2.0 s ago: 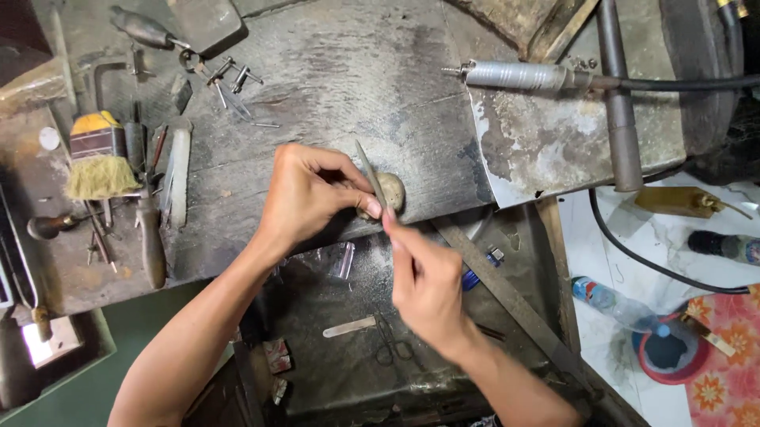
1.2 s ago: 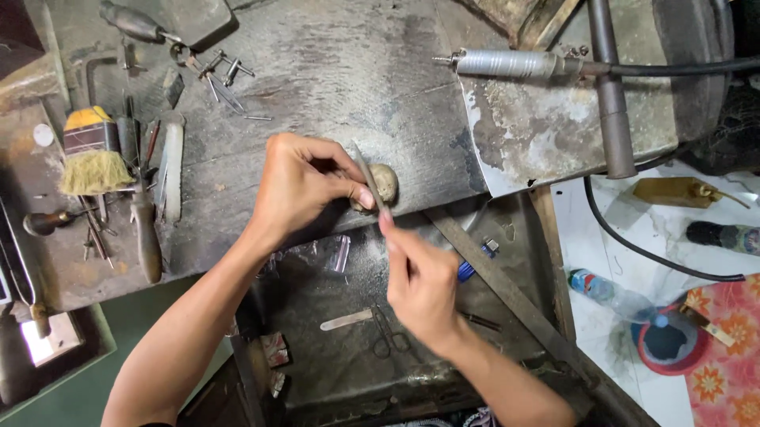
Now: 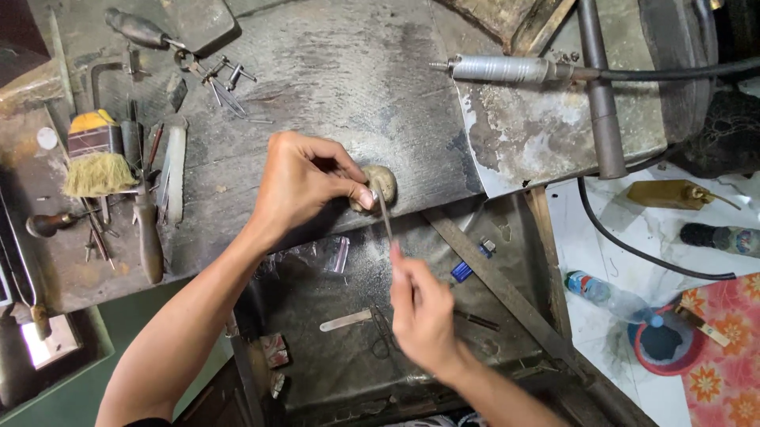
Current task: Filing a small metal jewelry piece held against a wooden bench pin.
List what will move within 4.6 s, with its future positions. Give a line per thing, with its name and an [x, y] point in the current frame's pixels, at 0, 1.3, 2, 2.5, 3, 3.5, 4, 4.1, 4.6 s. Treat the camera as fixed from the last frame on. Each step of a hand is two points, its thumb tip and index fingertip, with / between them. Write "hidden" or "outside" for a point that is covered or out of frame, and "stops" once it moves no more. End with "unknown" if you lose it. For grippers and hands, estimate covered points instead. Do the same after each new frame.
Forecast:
small metal hand file: [389, 234] [387, 238] [398, 235] [383, 238] [385, 222] [385, 244] [380, 228] [371, 189] [375, 198]
left hand: [372, 198]/[365, 180] [368, 194]/[362, 177] [369, 207]/[363, 194] [364, 213]/[360, 197] [373, 205]/[364, 193] [376, 207]/[365, 198] [370, 203]/[365, 191] stops
right hand: [390, 274]/[384, 270] [385, 281]/[378, 267] [403, 273]/[406, 244] [390, 278]/[386, 248] [388, 252]/[379, 238] [385, 275]/[376, 266] [373, 259]/[370, 243] [374, 234]/[370, 211] [379, 243]/[372, 221]

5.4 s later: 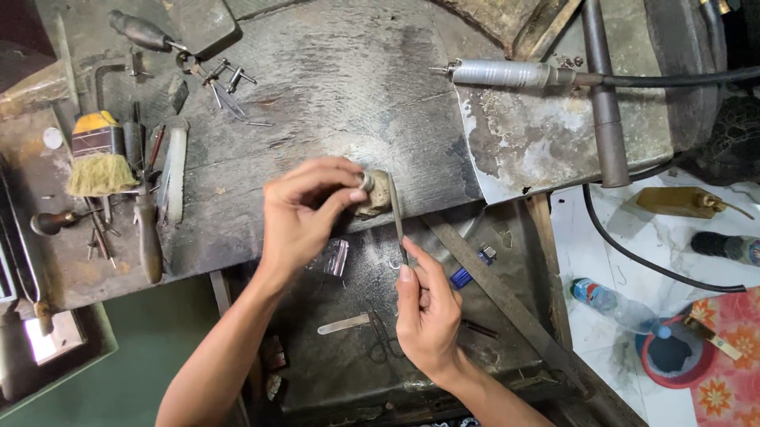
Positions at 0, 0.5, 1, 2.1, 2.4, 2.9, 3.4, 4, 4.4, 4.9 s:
small metal hand file: [400, 231] [384, 237] [381, 243] [393, 227] [371, 204] [367, 190] [385, 225] [384, 234] [383, 238] [373, 207]
small silver ring: [366, 183] [364, 194] [369, 196] [375, 202] [368, 207] [366, 201] [370, 201] [372, 204] [371, 204] [364, 203]
left hand: [363, 196]/[361, 186] [360, 206]/[356, 186] [361, 206]/[361, 186] [371, 212]/[371, 198] [373, 215]/[365, 202] [368, 208]/[364, 196] [369, 209]/[365, 195] [375, 212]/[364, 194] [374, 212]/[363, 196] [371, 212]/[359, 199]
right hand: [402, 273]/[405, 242] [391, 279]/[390, 246] [381, 285]/[377, 257] [399, 270]/[398, 237] [389, 239]/[369, 228] [384, 236]/[370, 208] [387, 263]/[378, 243] [387, 265]/[372, 260] [383, 271]/[370, 265] [384, 242]/[367, 231]

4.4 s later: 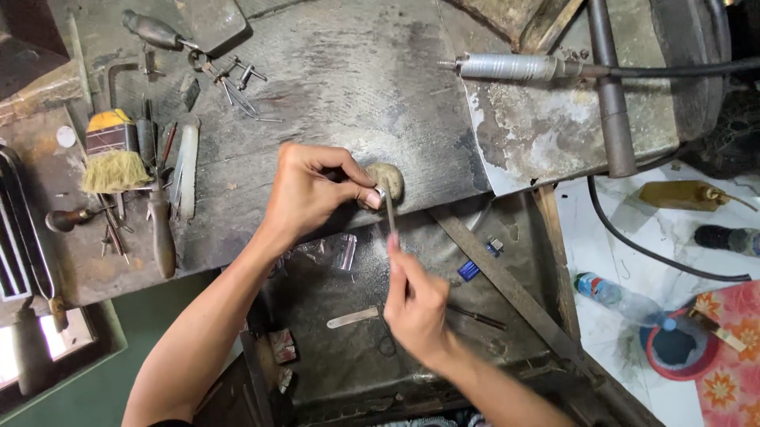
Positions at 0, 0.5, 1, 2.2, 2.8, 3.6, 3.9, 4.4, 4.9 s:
small metal hand file: [392, 228] [381, 196] [376, 184] [382, 203] [388, 199] [379, 189] [379, 193] [376, 189] [391, 206]
left hand: [382, 202]/[372, 185] [380, 201]/[368, 188] [382, 199]/[368, 186] [377, 200]/[369, 192] [382, 197]/[366, 186] [378, 189]/[362, 187] stops
right hand: [391, 260]/[378, 255] [392, 231]/[376, 220] [395, 226]/[375, 209] [393, 248]/[381, 224] [409, 238]/[387, 222] [399, 233]/[376, 203] [407, 229]/[382, 213] [401, 228]/[377, 213] [411, 244]/[388, 227]

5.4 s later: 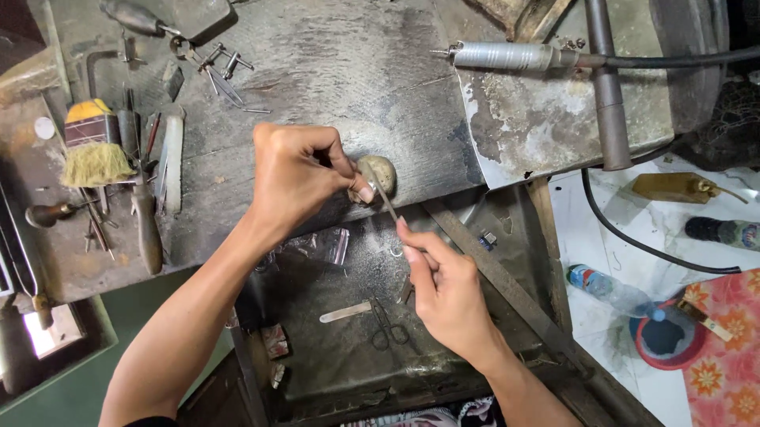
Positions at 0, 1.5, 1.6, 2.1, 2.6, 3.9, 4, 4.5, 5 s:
small metal hand file: [391, 210] [366, 162] [380, 185] [383, 222] [378, 216] [374, 187] [371, 164] [378, 211] [383, 224]
right hand: [412, 252]/[393, 230] [383, 207]/[363, 186] [389, 225]/[373, 201] [380, 254]/[368, 244] [371, 251]/[360, 237] [371, 228]/[361, 205] [379, 211]/[365, 186] [376, 246]/[363, 234] [384, 259]/[371, 249]

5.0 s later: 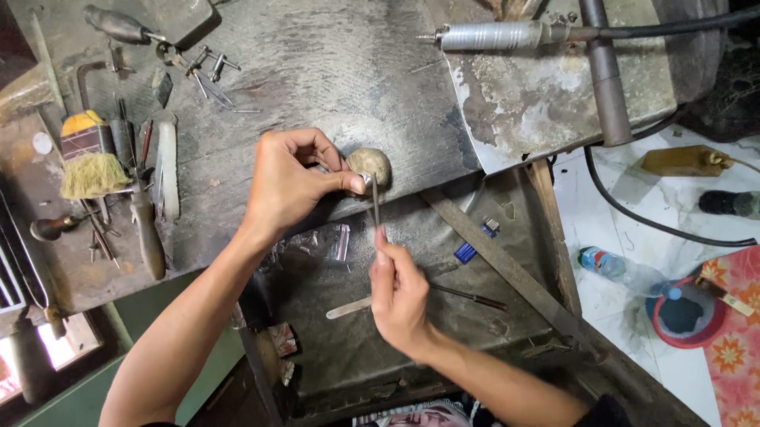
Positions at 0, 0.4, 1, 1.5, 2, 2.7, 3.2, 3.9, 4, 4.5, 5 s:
small metal hand file: [378, 222] [374, 218] [357, 165] [378, 205] [377, 222] [379, 201] [379, 225] [378, 206] [377, 227] [380, 219] [371, 178]
left hand: [365, 186]/[336, 170] [364, 185]/[337, 169] [362, 181]/[334, 163] [365, 182]/[334, 159] [362, 182]/[330, 162] [364, 177]/[333, 158] [376, 176]/[336, 161] [370, 175]/[340, 163] [368, 173]/[337, 163] [371, 175]/[337, 165] [375, 163]/[339, 166]
right hand: [381, 257]/[367, 248] [376, 254]/[363, 237] [376, 214]/[358, 191] [383, 242]/[370, 229] [382, 258]/[370, 242] [387, 239]/[370, 231] [382, 259]/[370, 240] [382, 245]/[368, 233] [381, 262]/[368, 244] [387, 253]/[373, 240] [383, 217]/[367, 199]

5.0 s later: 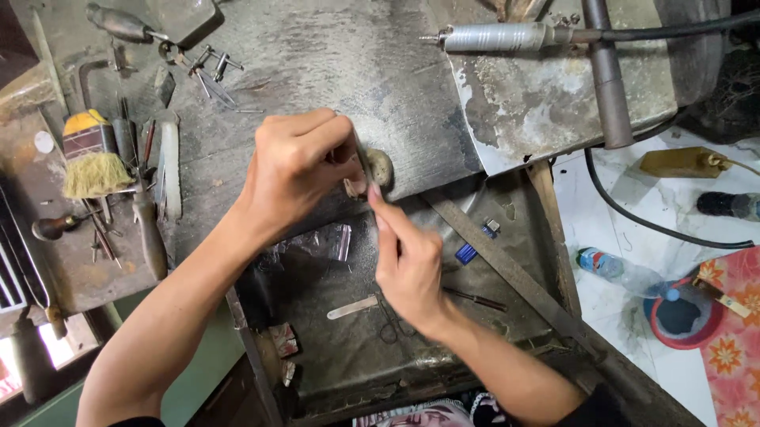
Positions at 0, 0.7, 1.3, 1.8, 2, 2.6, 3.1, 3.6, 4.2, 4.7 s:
small metal hand file: [368, 176] [357, 154] [375, 220] [378, 223] [358, 155] [376, 224] [375, 209] [333, 211] [436, 236] [423, 214]
small silver ring: [363, 179] [356, 178] [360, 177] [362, 174] [358, 175] [362, 175] [360, 175] [367, 180] [364, 193] [392, 222]
left hand: [372, 160]/[336, 163] [368, 172]/[334, 162] [366, 168]/[332, 162] [366, 165]/[332, 158] [369, 168]/[332, 159] [366, 167]/[328, 161] [368, 165]/[330, 162] [375, 171]/[331, 165] [363, 204]/[357, 184] [390, 227]/[388, 217]
right hand: [380, 215]/[364, 197] [369, 199]/[353, 176] [380, 255]/[369, 232] [384, 259]/[372, 246] [381, 196]/[357, 178] [383, 264]/[371, 246] [379, 248]/[364, 237] [360, 248]/[334, 227] [410, 246]/[411, 222] [403, 229]/[404, 210]

